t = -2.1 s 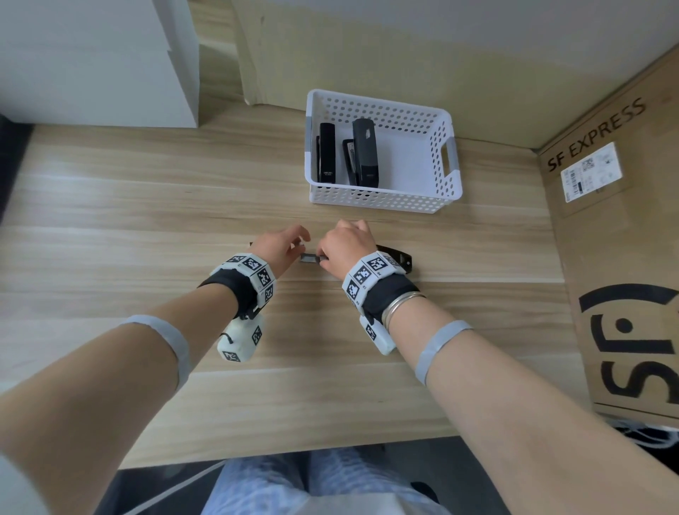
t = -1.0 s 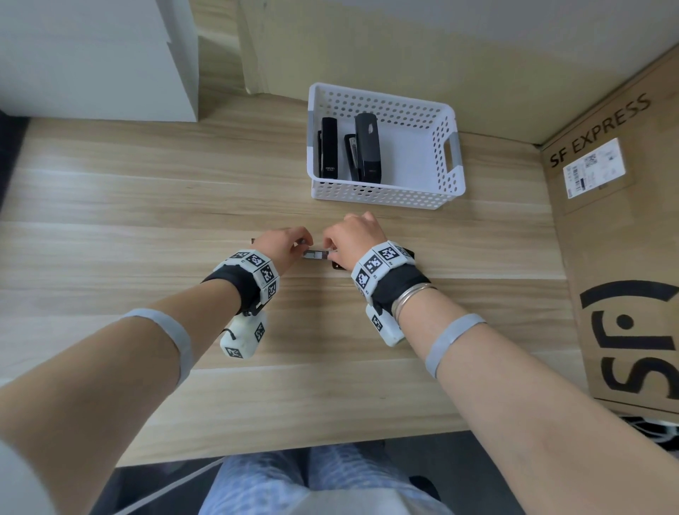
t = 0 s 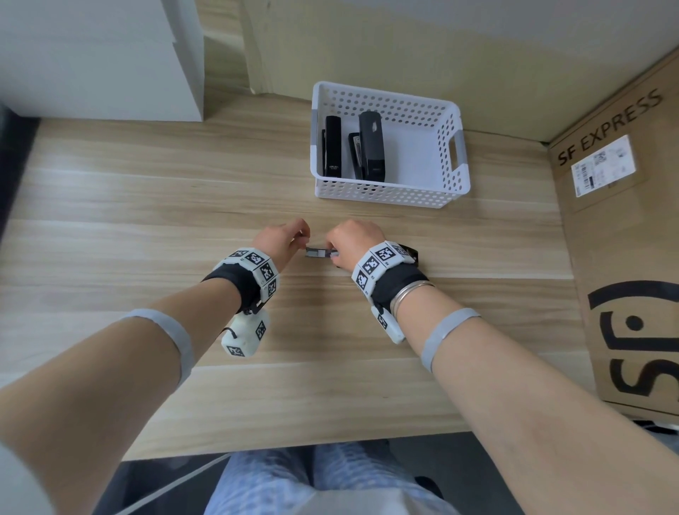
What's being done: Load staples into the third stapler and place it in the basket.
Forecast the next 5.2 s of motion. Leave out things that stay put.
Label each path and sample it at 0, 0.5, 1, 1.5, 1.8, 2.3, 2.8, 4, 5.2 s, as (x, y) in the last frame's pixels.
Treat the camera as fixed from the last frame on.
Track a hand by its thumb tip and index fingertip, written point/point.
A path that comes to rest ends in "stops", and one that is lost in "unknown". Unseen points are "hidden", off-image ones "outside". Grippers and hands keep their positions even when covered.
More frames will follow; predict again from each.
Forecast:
left hand: (302, 236)/(303, 234) (301, 235)/(309, 240) (327, 244)/(323, 239) (321, 238)/(317, 236) (298, 229)/(308, 224) (302, 223)/(303, 234) (305, 233)/(305, 247) (307, 246)/(307, 247) (309, 247)/(308, 246)
right hand: (333, 248)/(330, 246) (338, 245)/(330, 245) (330, 234)/(328, 232) (330, 247)/(326, 237) (331, 246)/(331, 245) (339, 246)/(335, 244) (332, 242)/(329, 237) (324, 248)/(323, 246) (320, 248)/(325, 251)

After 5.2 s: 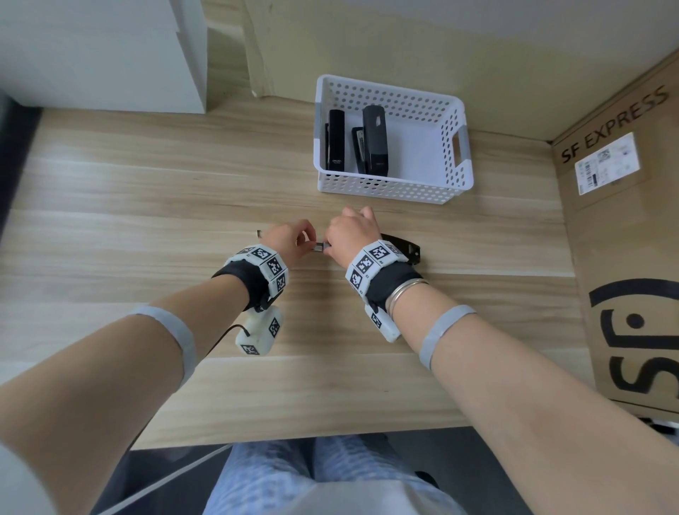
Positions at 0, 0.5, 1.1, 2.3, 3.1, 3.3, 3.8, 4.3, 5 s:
short strip of staples: (259, 234) (259, 234) (259, 234) hidden hidden hidden hidden hidden (295, 234)
left hand: (311, 241)/(310, 240) (303, 239)/(304, 237) (244, 274)/(247, 267) (313, 240)/(309, 228) (284, 241)/(283, 233) (262, 240)/(261, 222) (269, 233)/(276, 230) (303, 268)/(300, 256) (290, 234)/(293, 228)
right hand: (322, 242)/(327, 245) (329, 239)/(329, 239) (317, 230)/(312, 236) (310, 242)/(311, 230) (307, 241)/(315, 239) (310, 239)/(316, 235) (321, 229)/(318, 233) stops

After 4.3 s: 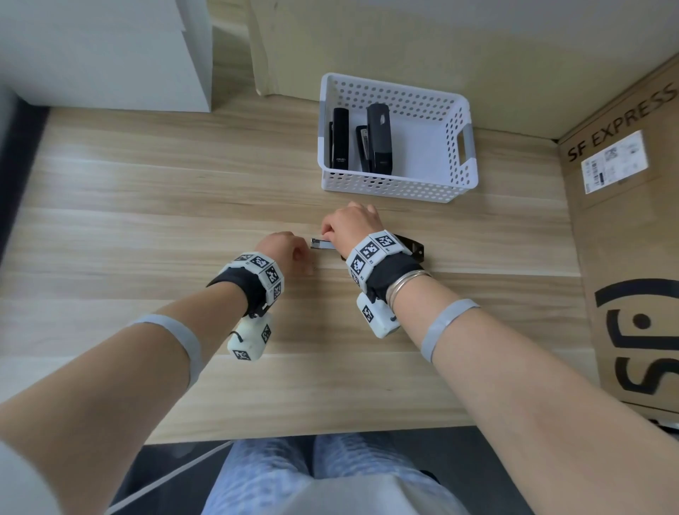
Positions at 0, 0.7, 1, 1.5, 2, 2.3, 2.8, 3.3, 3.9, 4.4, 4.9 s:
short strip of staples: hidden (298, 232) (314, 231) hidden hidden hidden hidden hidden hidden (320, 225) (314, 225)
left hand: (307, 266)/(304, 255) (294, 233)/(297, 227) (306, 230)/(310, 231) (303, 231)/(307, 232) (298, 242)/(303, 243) (296, 244)/(303, 246) (300, 241)/(306, 244) (300, 244)/(306, 246) (312, 228)/(309, 233) (322, 226)/(318, 229) (316, 227)/(311, 229)
right hand: (325, 228)/(322, 233) (321, 226)/(319, 230) (321, 231)/(314, 224) (317, 237)/(319, 232) (314, 236)/(314, 231) (316, 234)/(317, 231) (312, 233)/(310, 230) (311, 233)/(309, 230) (313, 219)/(318, 222) (323, 216)/(322, 221) (313, 232)/(312, 223)

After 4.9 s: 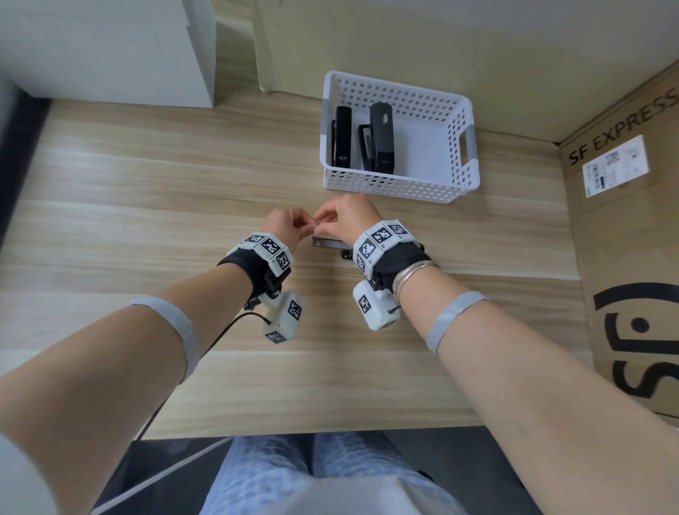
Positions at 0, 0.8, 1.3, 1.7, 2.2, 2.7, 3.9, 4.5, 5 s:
short strip of staples: (315, 223) (314, 239) (314, 235) (314, 231) (313, 227) (315, 232) hidden hidden hidden
left hand: (317, 225)/(312, 227) (297, 237)/(295, 243) (296, 236)/(295, 242) (304, 237)/(306, 236) (314, 227)/(308, 229) (310, 228)/(309, 231) (304, 235)/(301, 245) (298, 236)/(297, 248) (300, 235)/(302, 244)
right hand: (314, 230)/(313, 220) (315, 232)/(318, 235) (319, 230)/(316, 232) (316, 230)/(315, 236) (320, 220)/(314, 226) (314, 229)/(315, 230) (322, 231)/(320, 231) (314, 235)/(305, 233) (310, 229)/(309, 232)

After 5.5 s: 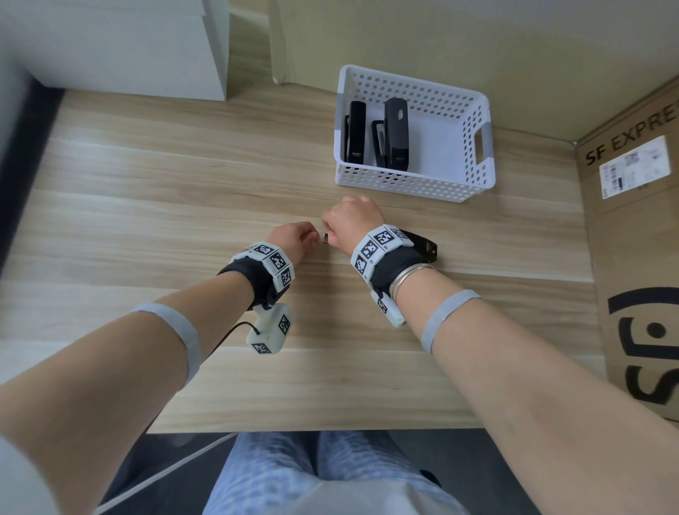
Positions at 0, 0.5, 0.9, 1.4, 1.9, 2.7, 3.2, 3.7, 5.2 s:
left hand: (312, 235)/(316, 243) (311, 233)/(315, 241) (310, 232)/(314, 239) (324, 224)/(325, 227) (329, 225)/(327, 227) (327, 230)/(327, 229) (326, 225)/(327, 226) (313, 230)/(316, 233) (328, 240)/(327, 249)
right hand: (326, 226)/(328, 225) (324, 231)/(325, 230) (324, 229)/(325, 229) (329, 211)/(330, 218) (331, 212)/(332, 216) (328, 229)/(329, 229) (331, 228)/(331, 223) (329, 229)/(326, 230) (432, 255)/(434, 254)

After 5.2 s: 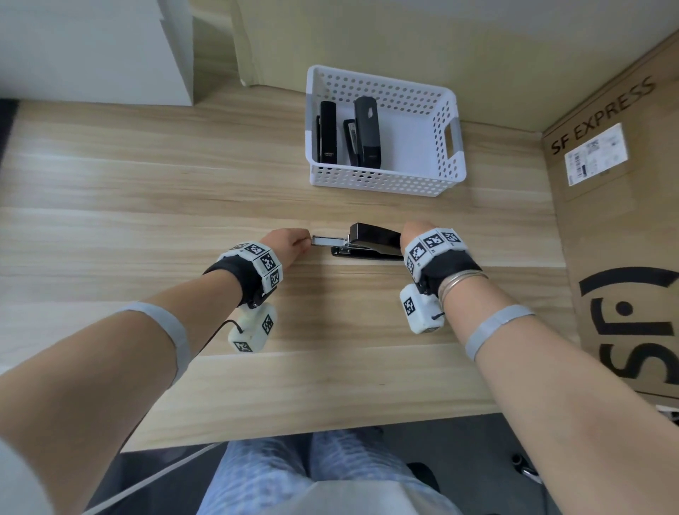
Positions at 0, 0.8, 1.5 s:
black stapler: (382, 241) (379, 241) (389, 221)
left hand: (305, 241)/(305, 250) (331, 242)/(335, 253) (345, 211)/(348, 227)
right hand: (409, 250)/(412, 249) (393, 256)/(396, 250) (385, 237)/(386, 213)

